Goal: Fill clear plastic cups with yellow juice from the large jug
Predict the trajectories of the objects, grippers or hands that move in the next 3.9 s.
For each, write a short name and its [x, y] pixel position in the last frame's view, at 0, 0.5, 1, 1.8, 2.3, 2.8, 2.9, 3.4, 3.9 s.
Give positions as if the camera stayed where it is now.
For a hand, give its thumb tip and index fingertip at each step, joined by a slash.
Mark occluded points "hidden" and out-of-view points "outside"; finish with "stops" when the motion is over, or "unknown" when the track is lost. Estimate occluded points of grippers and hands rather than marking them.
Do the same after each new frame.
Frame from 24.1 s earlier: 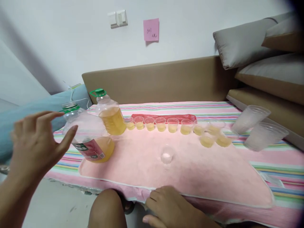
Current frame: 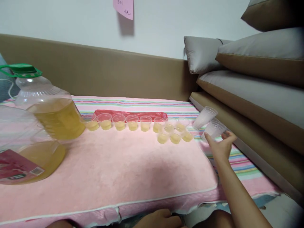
stack of clear plastic cups: [214, 130] [214, 131] [230, 127] [154, 151] [147, 156] [144, 158] stops
right hand: [205, 133]/[225, 132] [206, 133]/[226, 132] [213, 132]/[249, 129] [156, 161]/[168, 148] [153, 163]/[157, 153] [152, 166]/[154, 157] stops

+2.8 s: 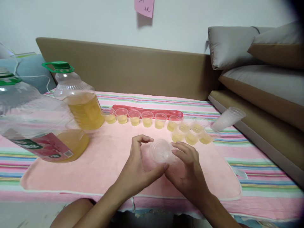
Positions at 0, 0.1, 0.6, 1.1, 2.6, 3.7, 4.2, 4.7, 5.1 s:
stack of clear plastic cups: [162, 153] [162, 153] [161, 153] [161, 152] [252, 133] [239, 135] [239, 136] [236, 138] [236, 138]
left hand: [164, 163]/[150, 141] [163, 163]/[150, 141] [163, 161]/[149, 141] [162, 159]/[148, 141] [150, 159]/[143, 140] [155, 158]/[145, 140] [136, 134]/[137, 143] [130, 135]/[127, 133] [123, 140]/[119, 137]
right hand: [169, 162]/[173, 153] [169, 162]/[173, 153] [168, 162]/[172, 154] [168, 162]/[172, 153] [240, 136]/[275, 136] [227, 139]/[258, 140] [233, 139]/[266, 142] [168, 152]/[181, 133] [146, 164]/[157, 145]

